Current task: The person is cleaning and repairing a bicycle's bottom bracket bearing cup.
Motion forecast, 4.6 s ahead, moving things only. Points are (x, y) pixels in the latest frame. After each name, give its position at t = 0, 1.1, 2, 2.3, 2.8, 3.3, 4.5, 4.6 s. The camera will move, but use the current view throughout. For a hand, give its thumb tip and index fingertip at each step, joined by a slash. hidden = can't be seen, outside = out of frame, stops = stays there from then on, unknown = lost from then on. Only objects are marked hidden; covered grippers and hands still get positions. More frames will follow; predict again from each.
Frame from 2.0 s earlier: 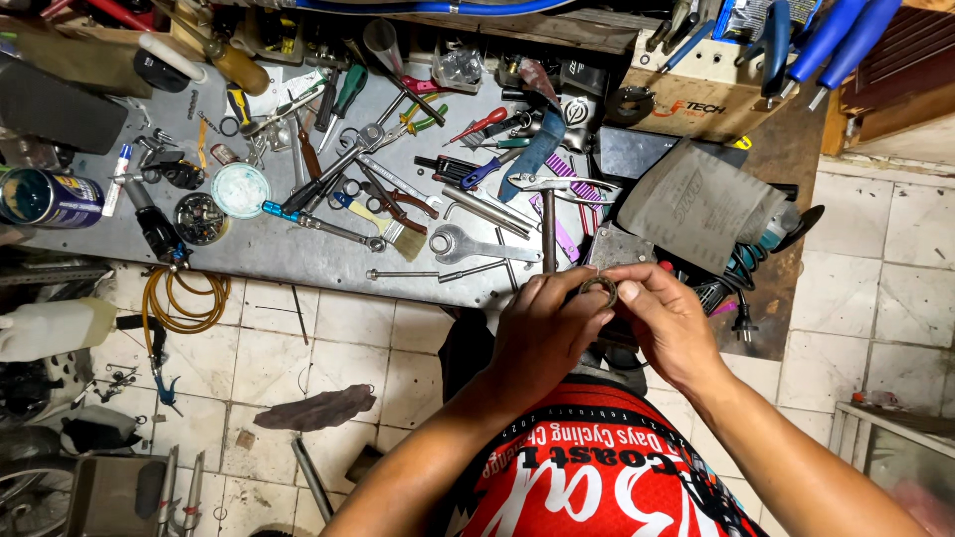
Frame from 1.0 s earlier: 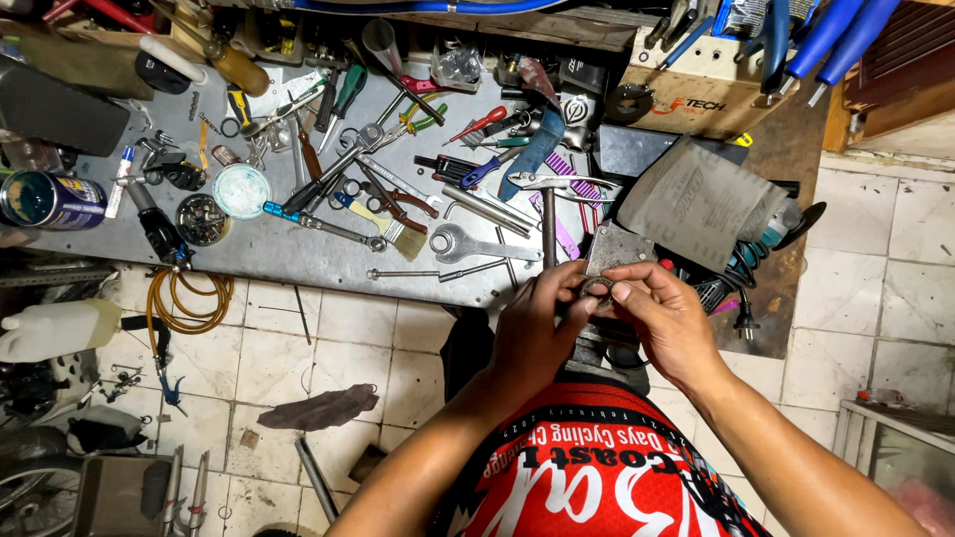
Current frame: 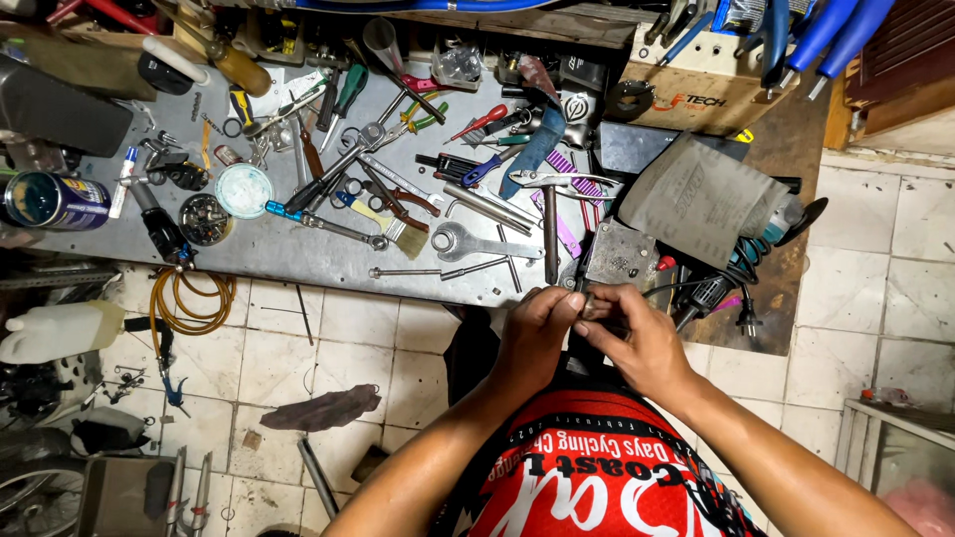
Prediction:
small metal bearing cup ring: (585, 300) (582, 302) (578, 306) (578, 304) (580, 306) (583, 300) (586, 324) (586, 327)
left hand: (576, 296)/(583, 311) (571, 291)/(580, 310) (566, 290)/(576, 309) (567, 292)/(576, 310) (570, 288)/(578, 307) (575, 297)/(580, 296) (576, 330)/(576, 327) (576, 335)/(574, 330)
right hand: (582, 329)/(593, 296) (568, 325)/(582, 295) (568, 328)/(581, 299) (567, 326)/(582, 298) (567, 328)/(582, 298) (574, 322)/(585, 290) (633, 317)/(625, 307) (653, 324)/(646, 315)

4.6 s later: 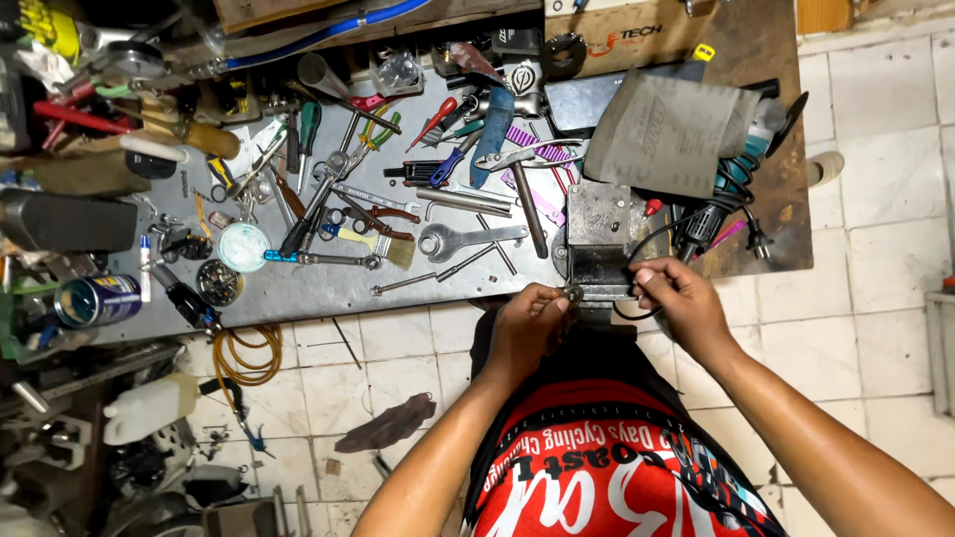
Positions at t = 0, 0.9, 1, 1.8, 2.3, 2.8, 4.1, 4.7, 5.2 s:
small metal bearing cup ring: (573, 294) (585, 295) (587, 295) (596, 297) (597, 298) (599, 300) stops
steel vise handle: hidden (547, 361) (551, 361) (584, 366) (617, 349) (545, 347) (549, 330) (568, 350) (617, 349)
left hand: (564, 305)/(563, 300) (573, 298)/(569, 290) (575, 297)/(571, 289) (584, 301)/(580, 291) (587, 302)/(582, 294) (588, 303)/(582, 295) (594, 308)/(586, 299) stops
right hand: (642, 273)/(636, 266) (548, 371)/(543, 363) (584, 382)/(582, 362) (562, 378)/(545, 374) (612, 361)/(621, 345) (548, 351)/(546, 339) (547, 336)/(550, 328) (557, 348)/(582, 340) (632, 341)/(620, 347)

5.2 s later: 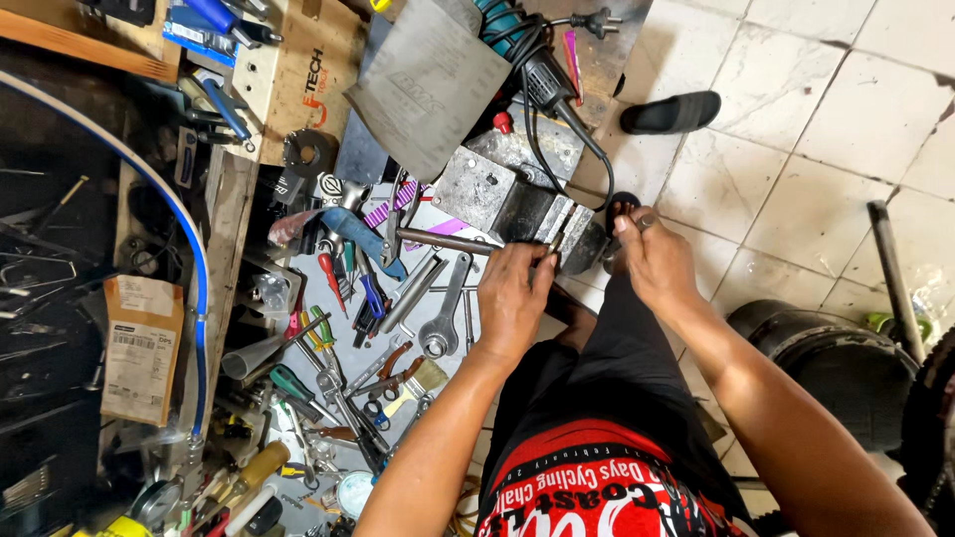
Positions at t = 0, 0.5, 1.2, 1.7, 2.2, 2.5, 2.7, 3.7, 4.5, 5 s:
flat silver open-end wrench: (449, 306) (449, 306) (449, 306) (454, 288) (513, 298) (571, 310) (606, 297) (550, 242) stops
steel vise handle: (627, 239) (629, 231) (635, 220) (643, 205) stops
left hand: (556, 256)/(544, 256) (554, 256)/(545, 256) (523, 273)/(515, 260) (458, 310)/(446, 305) (525, 338)/(509, 318) (586, 339)/(577, 329) (627, 326)/(623, 322) (591, 266)/(609, 274) (584, 262)/(617, 282) (581, 266)/(613, 287)
right hand: (624, 221)/(627, 233) (619, 193)/(619, 221) (622, 195)/(634, 207) (657, 313)/(661, 311) (524, 366)/(519, 328) (596, 370)/(599, 328) (652, 351)/(645, 329) (569, 266)/(586, 289) (569, 258)/(585, 278) (569, 262)/(584, 277)

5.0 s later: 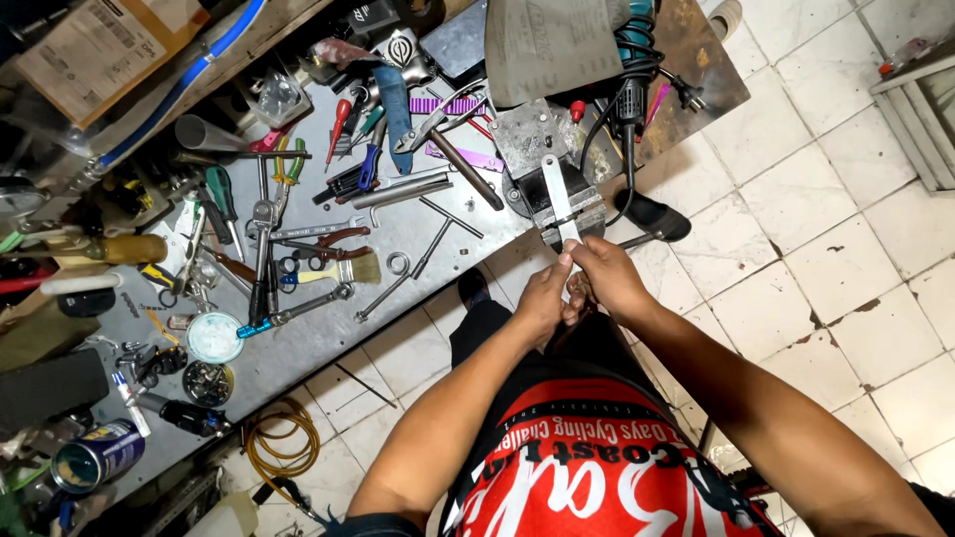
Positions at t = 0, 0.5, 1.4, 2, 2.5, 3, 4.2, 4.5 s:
flat silver open-end wrench: (564, 216) (561, 214) (564, 216) (558, 204) (554, 197) stops
left hand: (569, 251)/(579, 283) (573, 252)/(578, 290) (573, 254)/(579, 286) (572, 247)/(578, 267) (566, 239)/(577, 274) stops
right hand: (566, 240)/(567, 260) (569, 239)/(567, 253) (569, 237)/(567, 257) (580, 236)/(583, 262) (575, 229)/(579, 255) (580, 237)/(581, 266) (583, 226)/(596, 262) (584, 227)/(597, 262)

